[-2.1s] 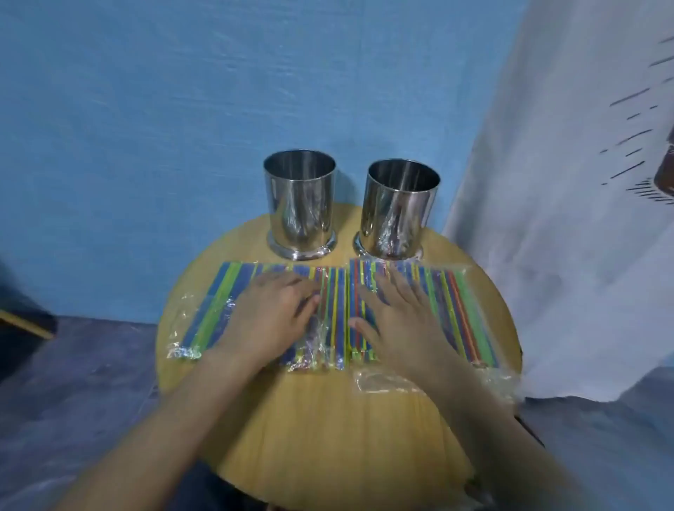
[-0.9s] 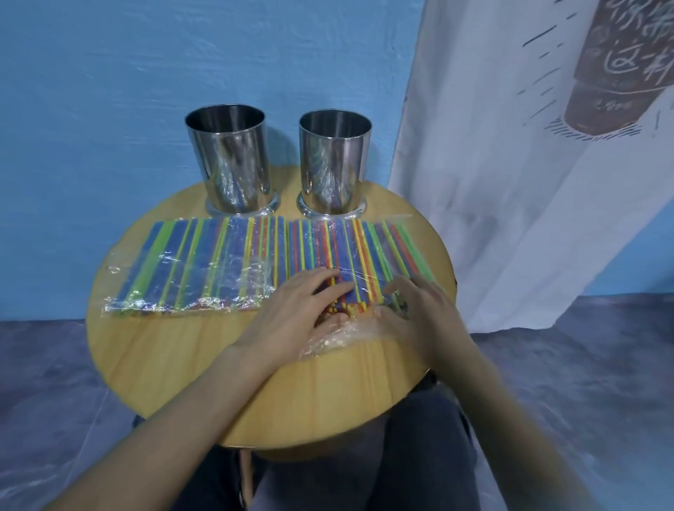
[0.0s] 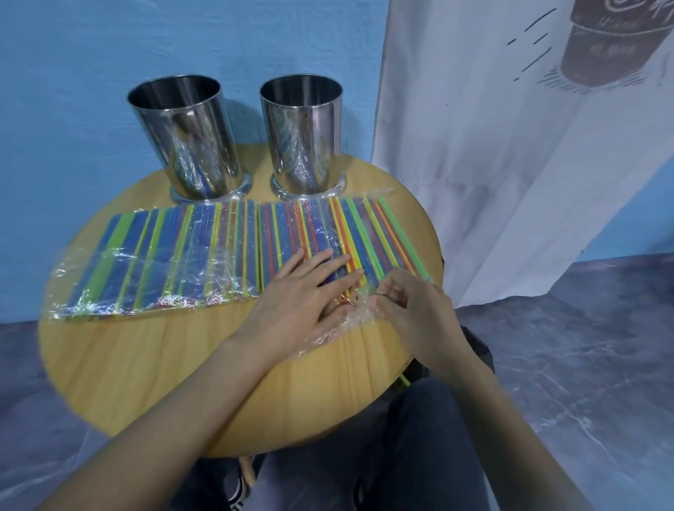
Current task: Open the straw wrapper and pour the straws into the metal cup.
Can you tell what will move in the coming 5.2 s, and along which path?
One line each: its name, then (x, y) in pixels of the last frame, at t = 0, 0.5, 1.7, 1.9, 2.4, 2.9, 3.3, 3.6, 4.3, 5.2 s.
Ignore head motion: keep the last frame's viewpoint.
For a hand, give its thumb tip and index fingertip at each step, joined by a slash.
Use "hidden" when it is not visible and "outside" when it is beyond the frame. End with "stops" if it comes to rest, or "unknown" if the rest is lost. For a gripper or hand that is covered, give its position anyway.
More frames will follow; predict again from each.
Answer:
clear plastic straw wrapper: (340, 262) (337, 262) (335, 260) (335, 260) (336, 261) (338, 262) (336, 262) (336, 267) (336, 279) (339, 286)
left hand: (351, 302)/(359, 265) (350, 305)/(349, 262) (351, 308)/(340, 255) (351, 309)/(341, 256) (349, 306)/(342, 257) (347, 307)/(346, 263) (347, 299)/(343, 255) (336, 304)/(342, 274) (342, 362)/(344, 312) (280, 302)/(295, 288)
right hand: (375, 296)/(383, 301) (370, 289)/(379, 287) (347, 284)/(351, 291) (352, 283)/(357, 292) (369, 295)/(378, 306) (364, 284)/(372, 298) (386, 308)/(395, 317) (374, 327)/(388, 336) (362, 347)/(373, 349) (431, 324)/(434, 326)

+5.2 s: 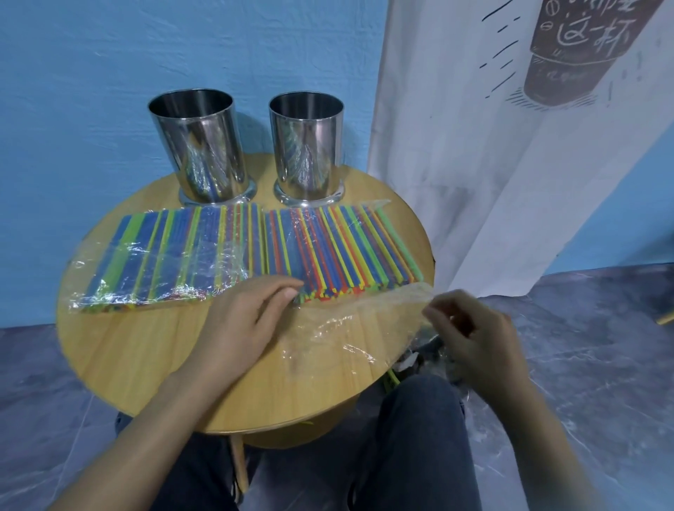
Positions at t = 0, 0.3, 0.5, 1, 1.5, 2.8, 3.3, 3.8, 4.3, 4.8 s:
bundle of colorful straws: (336, 252) (337, 251) (337, 250) (340, 252) (334, 267) (312, 253) (322, 237) (325, 221) (303, 239) (296, 239)
clear plastic straw wrapper: (341, 280) (343, 280) (343, 277) (347, 282) (343, 298) (321, 211) (325, 198) (326, 189) (305, 239) (314, 258)
left hand: (289, 291)/(302, 280) (278, 316)/(305, 279) (293, 308)/(311, 283) (283, 306)/(300, 275) (287, 315)/(286, 312) (276, 214)/(290, 218) (258, 195)/(295, 191) (302, 206)/(311, 185) (309, 281)/(297, 235) (326, 254)/(287, 211)
right hand: (425, 313)/(427, 314) (425, 289)/(414, 270) (402, 289)/(393, 288) (462, 252)/(437, 253) (395, 303)/(377, 294) (338, 250)/(320, 239) (322, 233)/(326, 213) (299, 233)/(309, 215) (280, 299)/(312, 261) (294, 307)/(309, 259)

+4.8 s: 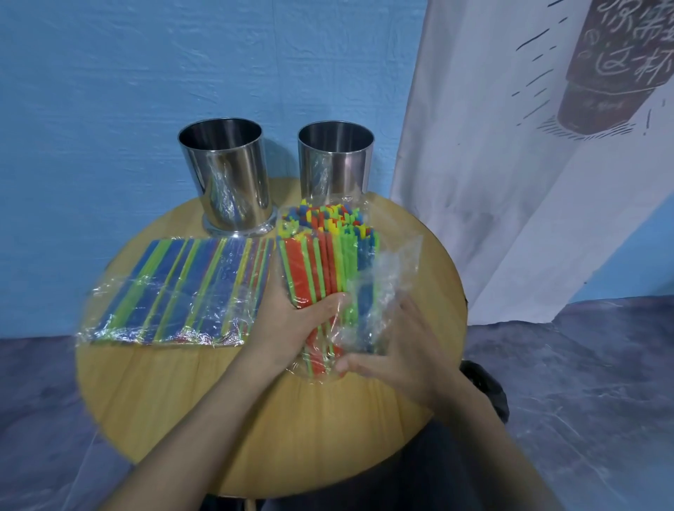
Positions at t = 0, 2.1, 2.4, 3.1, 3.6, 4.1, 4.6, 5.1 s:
bundle of colorful straws: (327, 284) hidden (345, 213) (355, 129) (348, 146) (338, 138) stops
clear plastic straw wrapper: (345, 306) hidden (354, 171) (367, 6) (359, 46) (356, 39) outside (412, 54)

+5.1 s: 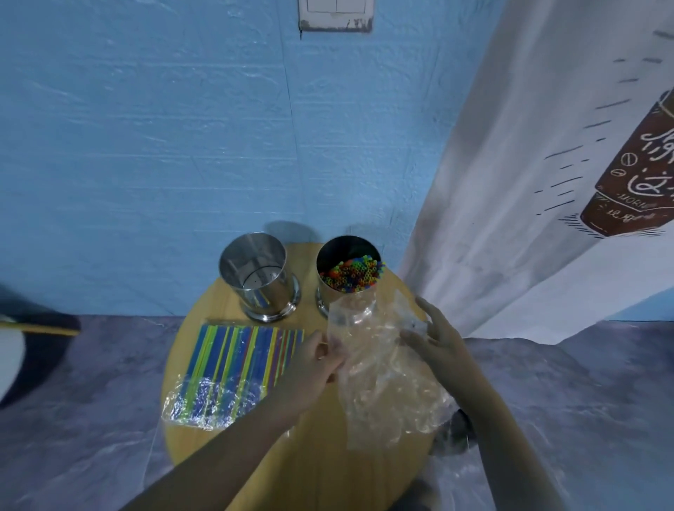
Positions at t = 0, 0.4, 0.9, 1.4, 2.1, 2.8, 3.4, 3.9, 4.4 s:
clear plastic straw wrapper: (383, 371) (375, 395) (375, 394) (362, 420) (357, 462) stops
bundle of colorful straws: (236, 374) (236, 374) (236, 374) (236, 374) (252, 371) (255, 406) (254, 415) (262, 387) (259, 393)
clear plastic straw wrapper: (231, 380) (231, 380) (231, 380) (231, 380) (250, 378) (258, 413) (256, 421) (265, 406) (268, 425)
left hand: (348, 350)/(344, 353) (324, 341)/(325, 361) (366, 381)/(366, 355) (350, 385)/(353, 360) (259, 426)/(262, 399) (258, 463)/(262, 468) (268, 444)/(275, 397) (269, 411)/(272, 383) (281, 484)/(283, 437)
right hand: (397, 325)/(412, 297) (402, 340)/(404, 338) (403, 337)/(404, 345) (368, 397)/(364, 377) (285, 429)/(289, 423) (293, 423)/(293, 428) (286, 419)/(286, 424) (309, 458)/(302, 454) (323, 483)/(319, 488)

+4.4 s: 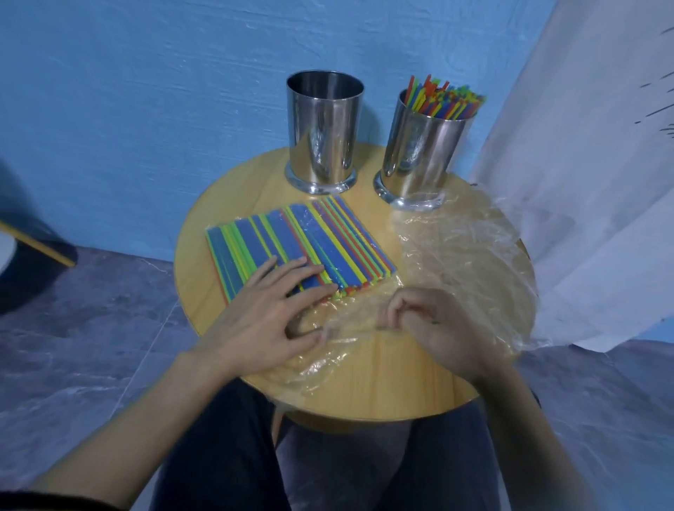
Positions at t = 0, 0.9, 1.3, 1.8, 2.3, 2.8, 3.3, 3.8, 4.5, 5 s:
bundle of colorful straws: (299, 258) (290, 257) (294, 267) (301, 271) (301, 225) (318, 247) (336, 227) (347, 229) (345, 233) (329, 232)
clear plastic straw wrapper: (307, 290) (303, 294) (294, 307) (293, 315) (297, 211) (321, 211) (340, 188) (345, 196) (328, 218) (317, 224)
left hand: (330, 330)/(335, 283) (225, 297)/(260, 256) (202, 285)/(242, 243) (243, 277)/(251, 262) (280, 218)/(271, 225) (296, 243)/(298, 212) (315, 202)/(316, 174) (320, 191)/(335, 201) (331, 256)/(339, 244) (332, 260)/(333, 245)
right hand: (401, 317)/(391, 327) (375, 283)/(366, 265) (388, 288)/(357, 262) (336, 285)/(322, 253) (341, 236)/(345, 240) (362, 233)/(344, 236) (349, 212)/(353, 201) (329, 230)/(341, 212) (319, 254)/(340, 231) (318, 262)/(333, 227)

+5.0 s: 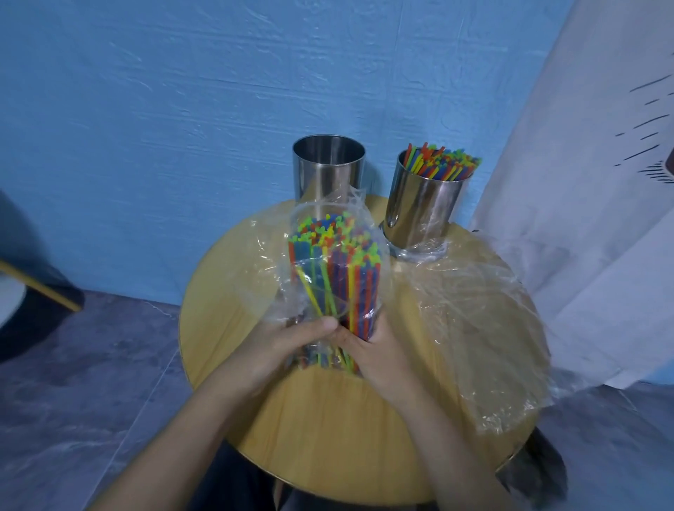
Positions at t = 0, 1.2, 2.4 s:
bundle of colorful straws: (333, 290) (332, 294) (355, 292)
clear plastic straw wrapper: (321, 282) (327, 310) (336, 323)
left hand: (336, 329)/(338, 309) (352, 337)/(351, 303) (322, 309)/(350, 328)
right hand: (322, 328)/(337, 289) (359, 319)/(376, 265) (337, 328)/(350, 291)

